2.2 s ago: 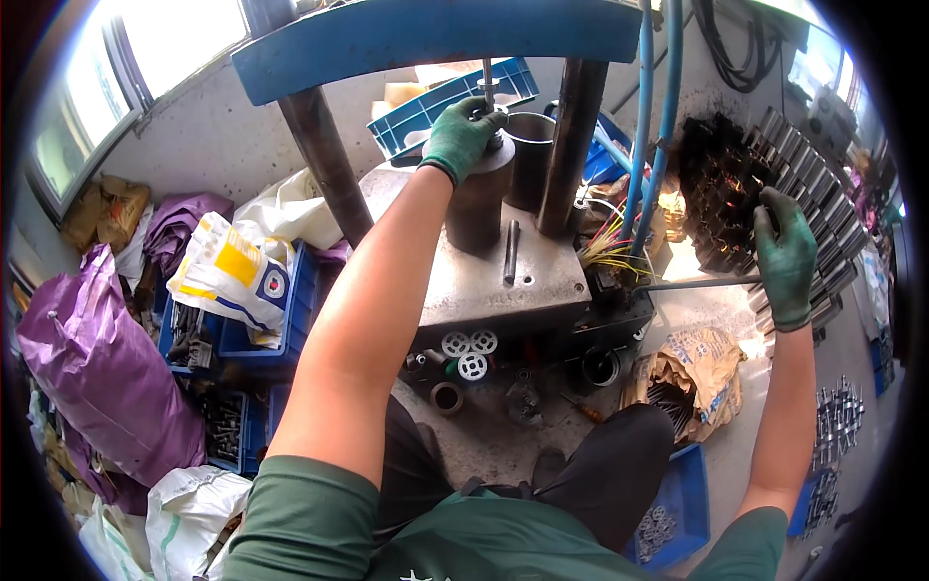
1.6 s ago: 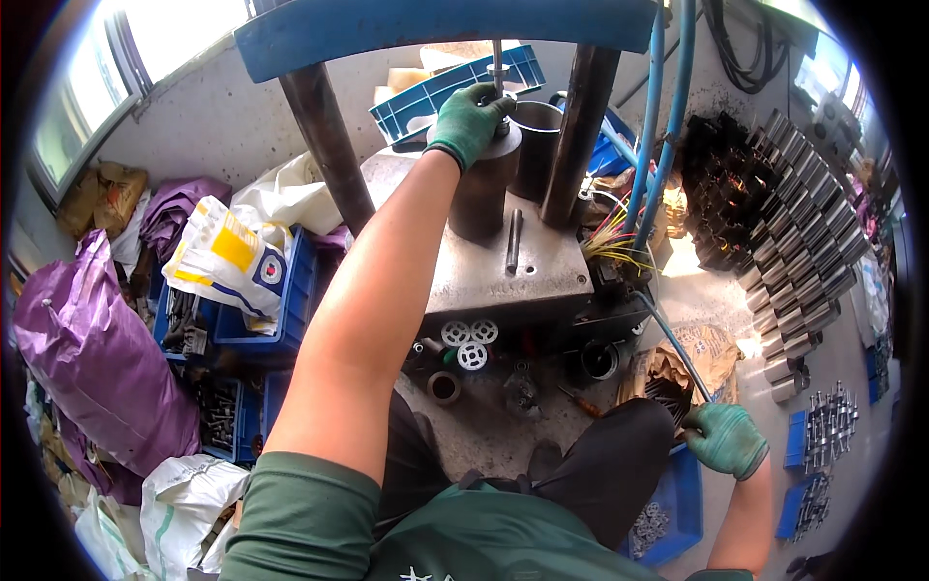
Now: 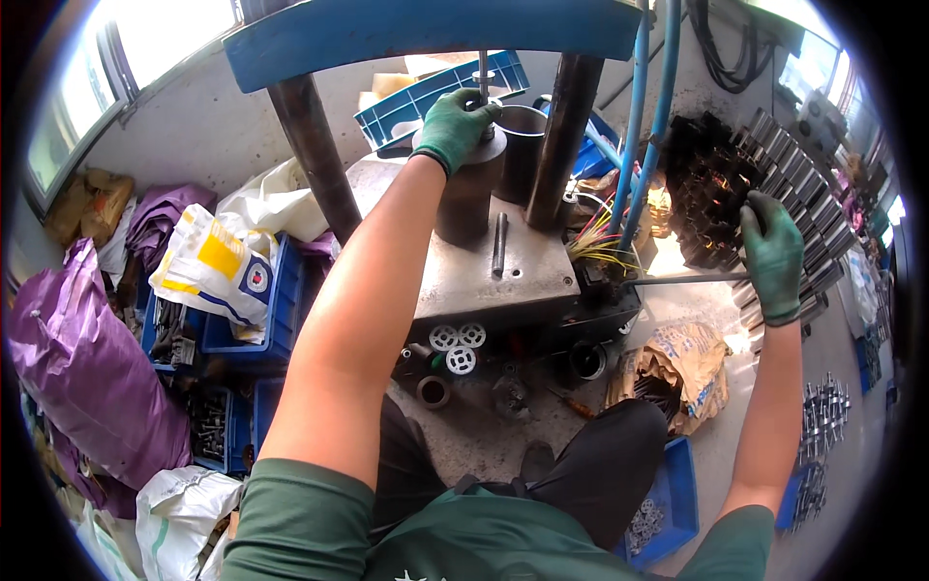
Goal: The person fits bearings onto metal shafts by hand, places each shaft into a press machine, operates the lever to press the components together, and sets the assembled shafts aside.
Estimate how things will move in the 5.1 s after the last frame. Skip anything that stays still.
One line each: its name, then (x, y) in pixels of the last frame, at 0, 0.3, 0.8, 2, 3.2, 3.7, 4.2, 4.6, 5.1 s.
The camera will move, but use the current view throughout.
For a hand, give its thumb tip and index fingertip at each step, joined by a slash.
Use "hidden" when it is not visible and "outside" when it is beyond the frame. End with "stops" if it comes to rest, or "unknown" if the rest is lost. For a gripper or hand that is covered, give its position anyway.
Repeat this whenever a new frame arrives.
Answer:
press lever with ball knob: (700, 277) (701, 265) (678, 291) (686, 323) stops
metal shaft with fitted bearing: (483, 84) (484, 77) (491, 159) (724, 568) hidden hidden hidden hidden hidden
left hand: (497, 109)/(489, 104) (501, 115)/(487, 94) (519, 210)/(514, 171) (544, 399)/(554, 381) (268, 467)/(266, 465) (314, 478)/(295, 481) (324, 471)/(286, 464) (325, 467)/(298, 470) (329, 469)/(318, 478)
right hand: (744, 215)/(749, 201) (742, 183)/(745, 175) (732, 249)/(735, 252) outside/(731, 572) (577, 363)/(570, 355) (584, 356)/(577, 351) (613, 351)/(611, 349) (617, 358)/(615, 355) (609, 360)/(610, 359)

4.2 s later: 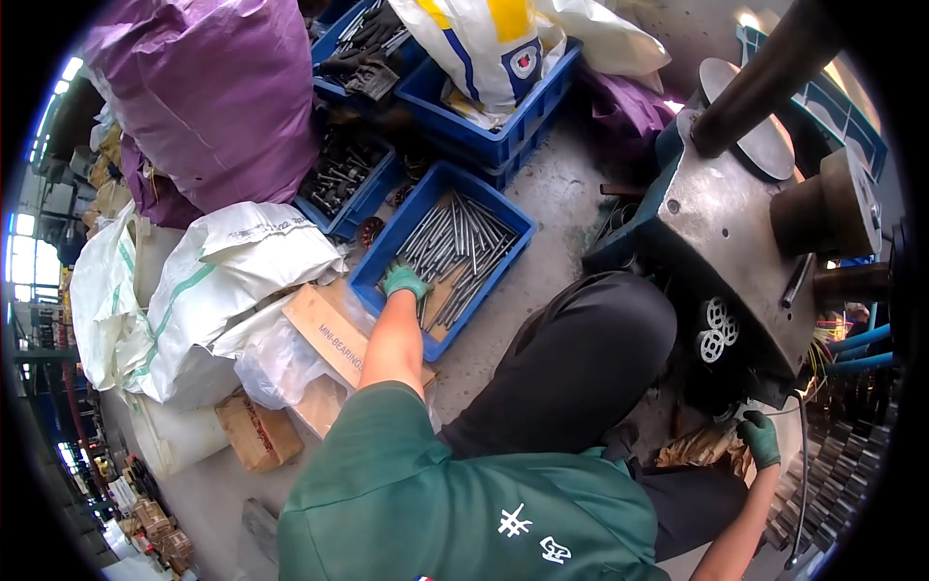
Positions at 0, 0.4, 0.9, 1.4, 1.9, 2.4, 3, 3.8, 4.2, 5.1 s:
bunch of metal shafts: hidden hidden hidden (429, 287) (463, 167) (738, 189) (752, 221) stops
left hand: (433, 288)/(397, 255) (438, 285)/(405, 269) (437, 287)/(417, 286) (423, 290)/(423, 295) (471, 197)/(475, 186) (728, 203)/(711, 182) (742, 201)/(719, 182) (307, 362)/(310, 367) (355, 355)/(352, 342) (347, 298)/(349, 287)
right hand: (744, 422)/(741, 415) (740, 428)/(738, 422) (740, 427)/(737, 424) (731, 418)/(729, 407) (737, 405)/(737, 389) (727, 398)/(724, 384) (725, 390)/(722, 379) (739, 380)/(734, 370) (746, 389)/(740, 381) (738, 419)/(740, 387)

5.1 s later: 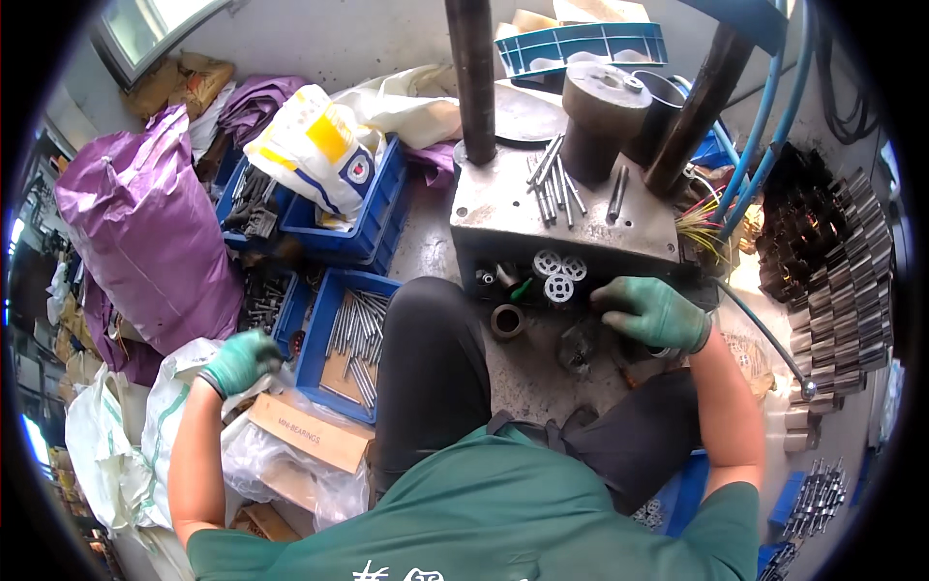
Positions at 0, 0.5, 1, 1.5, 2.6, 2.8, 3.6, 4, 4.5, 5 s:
metal shaft: hidden hidden hidden hidden hidden hidden hidden hidden (568, 193) (634, 257)
wrapped roll of bearings: (270, 363) (609, 253) (638, 245) (672, 209) (614, 233) (559, 224) (671, 205) stops
left hand: (283, 367)/(284, 361) (615, 211)/(609, 233) (615, 206)/(617, 224) (599, 211)/(613, 233) (613, 236)/(603, 224) (532, 218)/(532, 193) (482, 163)/(476, 157) (547, 181)/(534, 159) (580, 210)/(584, 205) (621, 297)/(624, 286)
right hand: (612, 323)/(601, 300) (595, 262)/(586, 267) (662, 227)/(655, 233) (665, 212)/(679, 184) (628, 237)/(622, 225) (622, 235)/(616, 212) (688, 219)/(689, 196) (675, 212)/(686, 195) (672, 209)/(676, 192) (666, 231)/(657, 214)

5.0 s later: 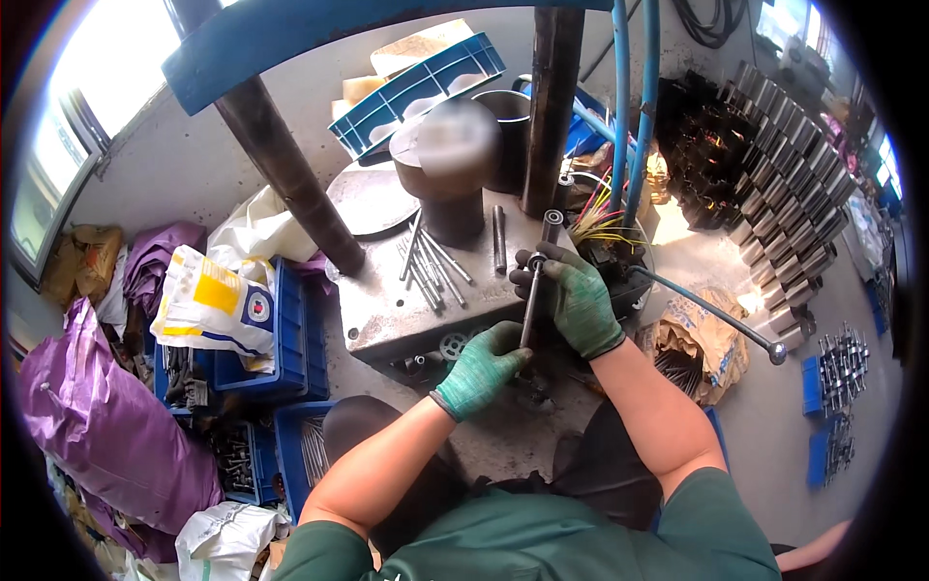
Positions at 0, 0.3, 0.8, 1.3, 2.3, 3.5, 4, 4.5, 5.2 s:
metal shaft: (530, 305) (535, 310) (529, 298) (593, 272) (694, 492) hidden hidden (664, 487) (679, 372)
small ball bearing: (537, 261) (543, 275) (532, 288) (593, 251) hidden hidden hidden hidden hidden
left hand: (532, 352)/(533, 334) (532, 353)/(535, 338) (522, 343)/(526, 326) (496, 205)/(493, 168) (501, 266)/(507, 248) (484, 433)/(490, 425) (483, 432)/(487, 424) (485, 434)/(488, 426) (575, 423)/(587, 396)
right hand: (553, 264)/(538, 247) (552, 266)/(537, 256) (536, 279)/(518, 274) (586, 267)/(570, 254) (690, 486)/(695, 482) (670, 474)/(668, 474) (661, 469)/(669, 475) (674, 465)/(663, 472) (676, 411)/(677, 341)

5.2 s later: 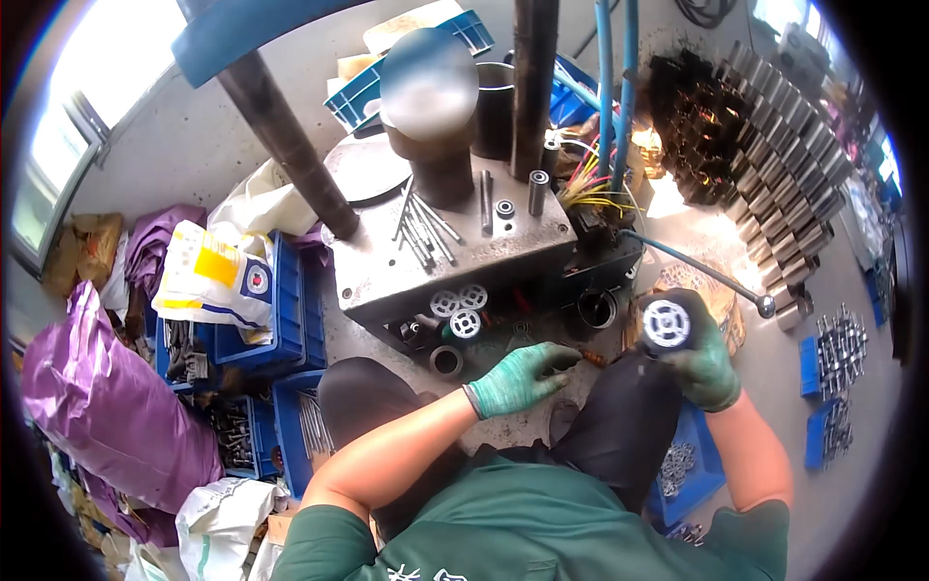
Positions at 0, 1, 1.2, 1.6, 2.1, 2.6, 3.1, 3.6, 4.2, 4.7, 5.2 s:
press lever with ball knob: (700, 266) (700, 266) (700, 266) (700, 266) (700, 266) (700, 266) (700, 266) (698, 262) (673, 186) (676, 182) (678, 180)
metal shaft: (666, 325) (534, 288) (529, 294) (528, 296) (539, 307) (546, 307) (557, 327) (464, 263) (376, 81) (386, 75) (390, 71)
dark metal sleeve tube: (486, 202) (486, 202) (486, 202) (490, 194) (511, 212) (538, 238) (570, 292) (390, 237) (306, 75) (326, 47) (338, 32)
small ball bearing: hidden (534, 288) (526, 287) (526, 290) (539, 307) (545, 304) (556, 325) hidden hidden hidden hidden
left hand: (566, 381)/(577, 355) (546, 319)/(551, 304) (537, 309)/(546, 305) (537, 309)/(547, 309) (550, 324)/(556, 323) (546, 328)/(545, 322) (547, 342)/(549, 306) (477, 265)/(458, 248) (383, 73)/(360, 69) (389, 70)/(371, 59) (393, 65)/(376, 53)
right hand: (665, 365)/(663, 294) (441, 97)/(449, 73) (454, 76)/(464, 64) (498, 216)/(487, 206) (505, 236)/(489, 229) (548, 197)/(548, 193) (578, 290)/(572, 245) (746, 289)/(744, 275) (678, 90)/(692, 93) (690, 99)/(689, 101) (687, 98)/(684, 99)

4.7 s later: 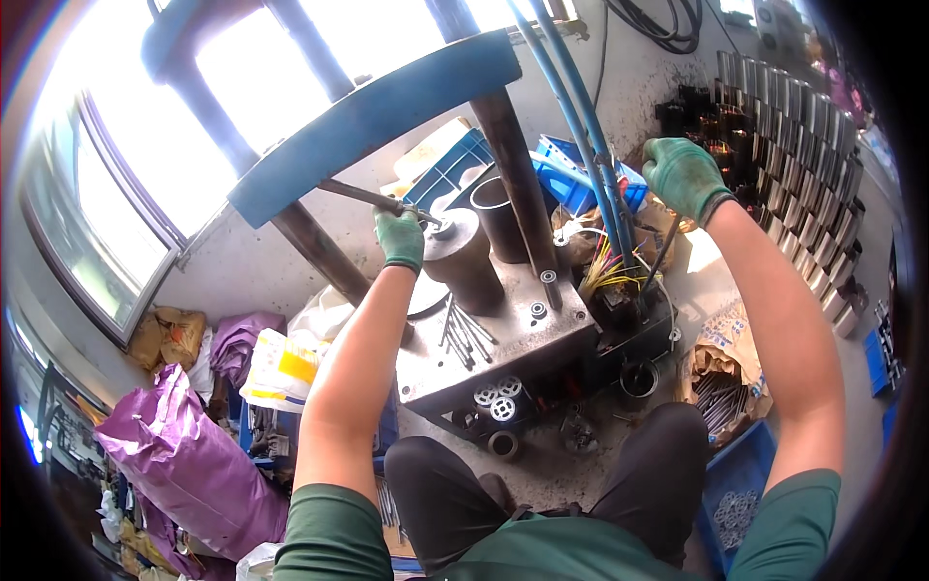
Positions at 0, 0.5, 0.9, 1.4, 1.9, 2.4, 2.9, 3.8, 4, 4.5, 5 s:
press lever with ball knob: (666, 244) (666, 243) (660, 247) (674, 305) (665, 331) (667, 345) (667, 344) (660, 266) (672, 270) (669, 343) (666, 338)
metal shaft: (411, 211) (413, 207) (422, 202) (434, 204) (434, 201) (436, 194) (435, 193) (433, 199) (437, 196) (437, 196) (440, 205)
dark metal sleeve tube: (359, 195) (364, 180) (390, 155) (405, 151) (410, 147) (410, 145) (410, 146) (411, 157) stops
left hand: (412, 207)/(396, 199) (414, 202)/(399, 193) (421, 191)/(412, 181) (435, 196)/(427, 183) (443, 201)/(429, 188) (445, 197)/(445, 195) (445, 196)/(444, 194) (444, 200)/(447, 199) (448, 197)/(449, 194) (448, 199)/(446, 194) (443, 190)/(444, 191)
right hand: (650, 163)/(653, 164) (645, 164)/(648, 163) (641, 164)/(642, 157) (712, 297)/(704, 272) (714, 378)/(706, 363) (712, 412)/(721, 410) (714, 405)/(723, 403) (683, 159)/(677, 144) (694, 176)/(692, 159) (720, 414)/(714, 409) (719, 405)/(717, 399)

